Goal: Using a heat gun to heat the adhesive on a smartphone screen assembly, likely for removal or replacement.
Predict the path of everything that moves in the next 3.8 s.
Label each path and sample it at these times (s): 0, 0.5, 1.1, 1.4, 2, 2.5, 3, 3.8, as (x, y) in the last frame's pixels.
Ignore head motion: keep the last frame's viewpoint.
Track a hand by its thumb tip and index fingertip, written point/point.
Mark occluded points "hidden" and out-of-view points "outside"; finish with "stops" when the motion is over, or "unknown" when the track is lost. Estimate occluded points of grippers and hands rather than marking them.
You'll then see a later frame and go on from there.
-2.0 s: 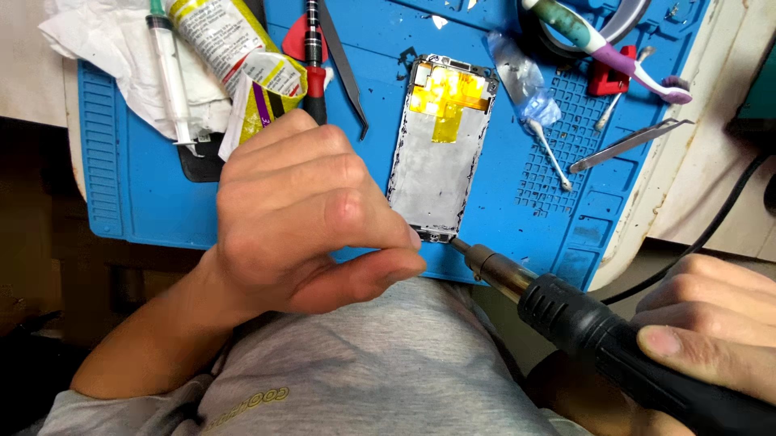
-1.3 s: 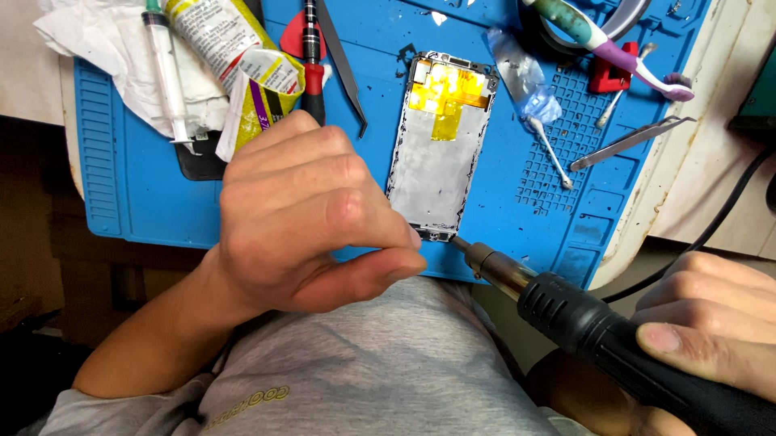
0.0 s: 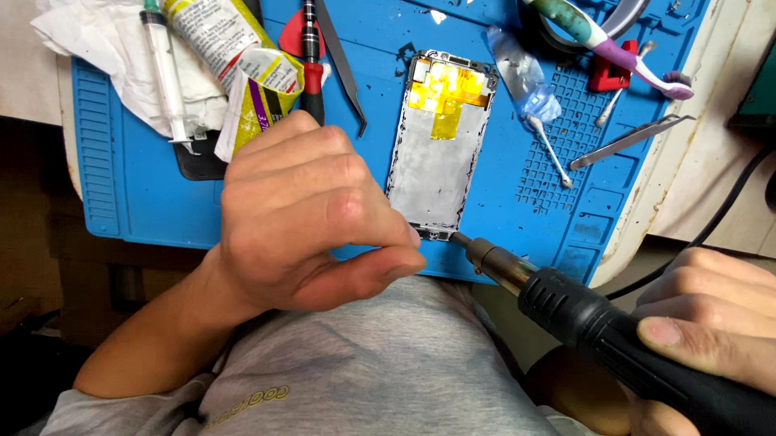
black hot air gun with metal nozzle: (590, 323) (593, 325) (589, 326) (587, 323) (577, 311) (572, 308) (570, 308) (581, 311)
right hand: (669, 435)/(646, 339) (651, 384)/(647, 339) (644, 409)/(641, 340) (647, 394)/(641, 340) (649, 424)/(634, 319) (646, 430)/(627, 322) (636, 418)/(631, 310) (660, 431)/(641, 323)

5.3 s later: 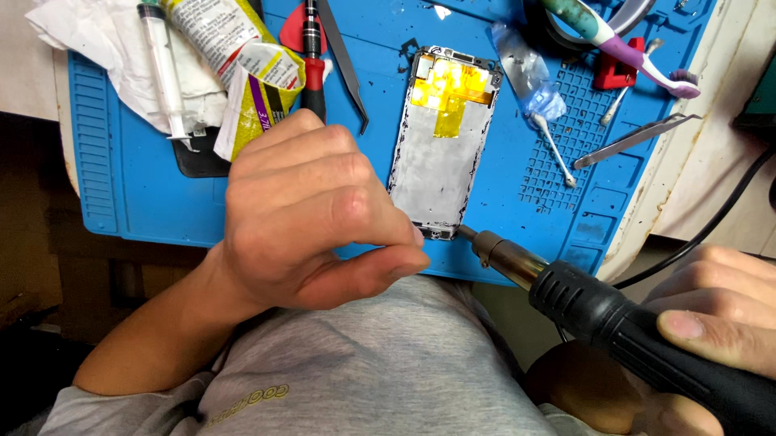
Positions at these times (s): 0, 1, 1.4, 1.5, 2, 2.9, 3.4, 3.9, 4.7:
black hot air gun with metal nozzle: (605, 317) (613, 305) (613, 302) (613, 303) (619, 294) (626, 279) (634, 272) (633, 281) (640, 262)
left hand: (419, 251)/(407, 239) (422, 251)/(409, 239) (417, 250)/(408, 238) (417, 250)/(407, 238) (413, 254)/(404, 242) (424, 267)/(413, 253) (411, 264)/(408, 252) (410, 264)/(406, 253) (419, 262)/(410, 250)
right hand: (702, 434)/(667, 327) (711, 426)/(683, 312) (705, 412)/(681, 309) (708, 417)/(682, 310) (718, 407)/(686, 300) (723, 393)/(700, 282) (734, 381)/(708, 274) (741, 387)/(705, 278) (739, 373)/(717, 266)

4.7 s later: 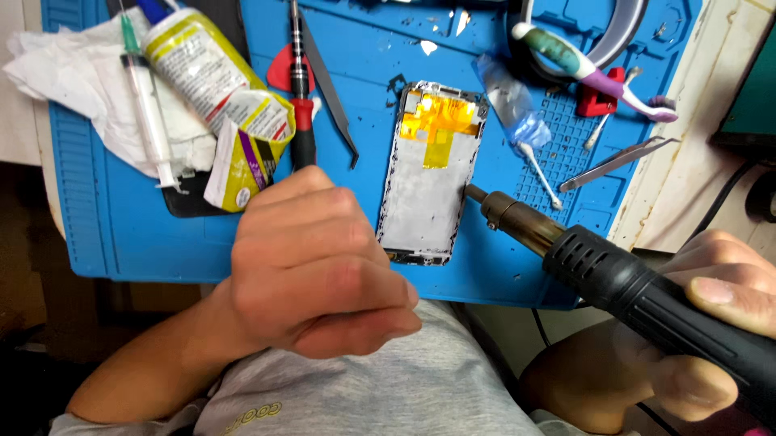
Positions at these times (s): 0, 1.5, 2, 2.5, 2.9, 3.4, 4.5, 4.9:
black hot air gun with metal nozzle: (626, 283) (641, 245) (638, 246) (644, 234) (644, 228) stops
right hand: (720, 394)/(697, 287) (737, 366)/(724, 253) (735, 362)/(718, 256) (740, 346)/(728, 237) (742, 335)/(727, 240) (739, 329)/(729, 234) stops

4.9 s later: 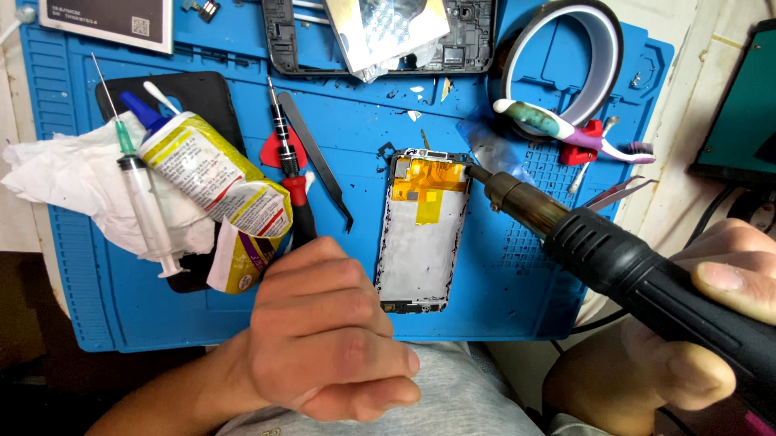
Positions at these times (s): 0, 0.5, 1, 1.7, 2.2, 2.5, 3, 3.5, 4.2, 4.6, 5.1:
black hot air gun with metal nozzle: (629, 269) (620, 273) (617, 270) (615, 271) (614, 268) (614, 269) (616, 267) (618, 275) stops
right hand: (718, 378)/(706, 275) (708, 390)/(695, 287) (693, 376)/(686, 280) (691, 376)/(689, 282) (688, 378)/(683, 281) (688, 374)/(683, 279) (689, 374)/(689, 280) (697, 387)/(688, 289) (692, 385)/(684, 286) (694, 388)/(684, 291) (703, 386)/(690, 289)

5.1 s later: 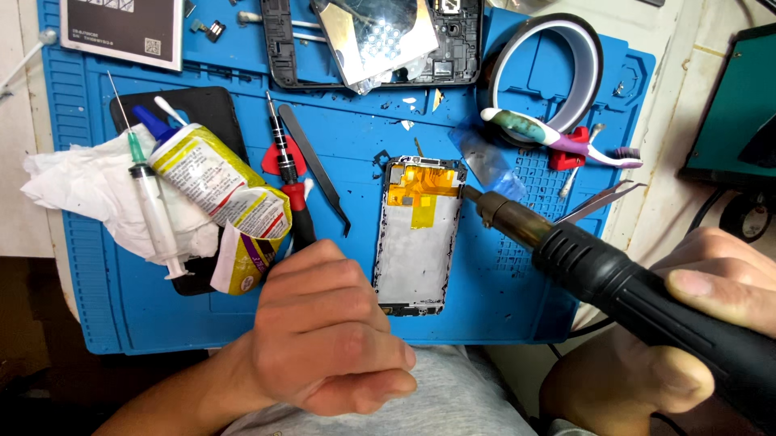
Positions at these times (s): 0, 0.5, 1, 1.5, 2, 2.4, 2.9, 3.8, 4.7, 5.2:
black hot air gun with metal nozzle: (611, 277) (607, 279) (610, 278) (609, 277) (610, 278) (610, 280) (605, 289) stops
right hand: (693, 379)/(680, 287) (692, 380)/(678, 287) (694, 381)/(679, 283) (690, 376)/(677, 286) (688, 383)/(679, 288) (689, 385)/(677, 292) (692, 393)/(677, 295) (694, 395)/(679, 298) stops

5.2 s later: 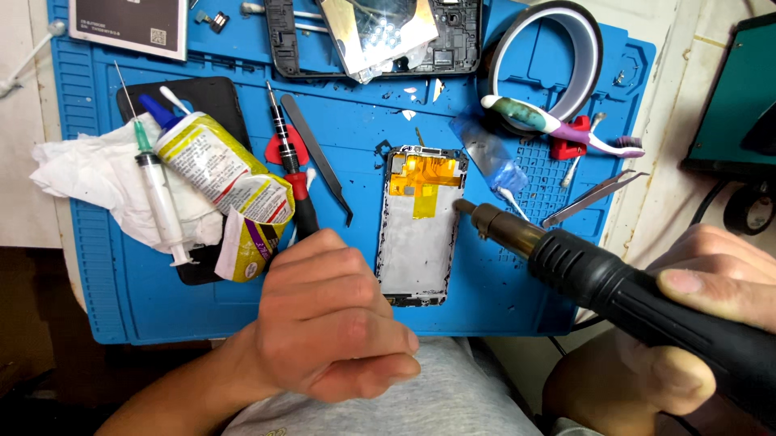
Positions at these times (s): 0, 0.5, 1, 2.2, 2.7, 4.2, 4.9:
black hot air gun with metal nozzle: (605, 282) (605, 274) (603, 273) (596, 298) (595, 300) (594, 313) (597, 326)
left hand: (413, 362)/(412, 342) (405, 344)/(390, 343) (398, 347)/(381, 343) (402, 345)/(386, 342) (404, 343)/(383, 341) (407, 344)/(388, 336) (406, 340)/(388, 333)
right hand: (697, 385)/(676, 289) (692, 364)/(671, 281) (685, 351)/(667, 270) (686, 388)/(662, 297) (683, 392)/(658, 298) (697, 405)/(657, 313) (707, 415)/(655, 325)

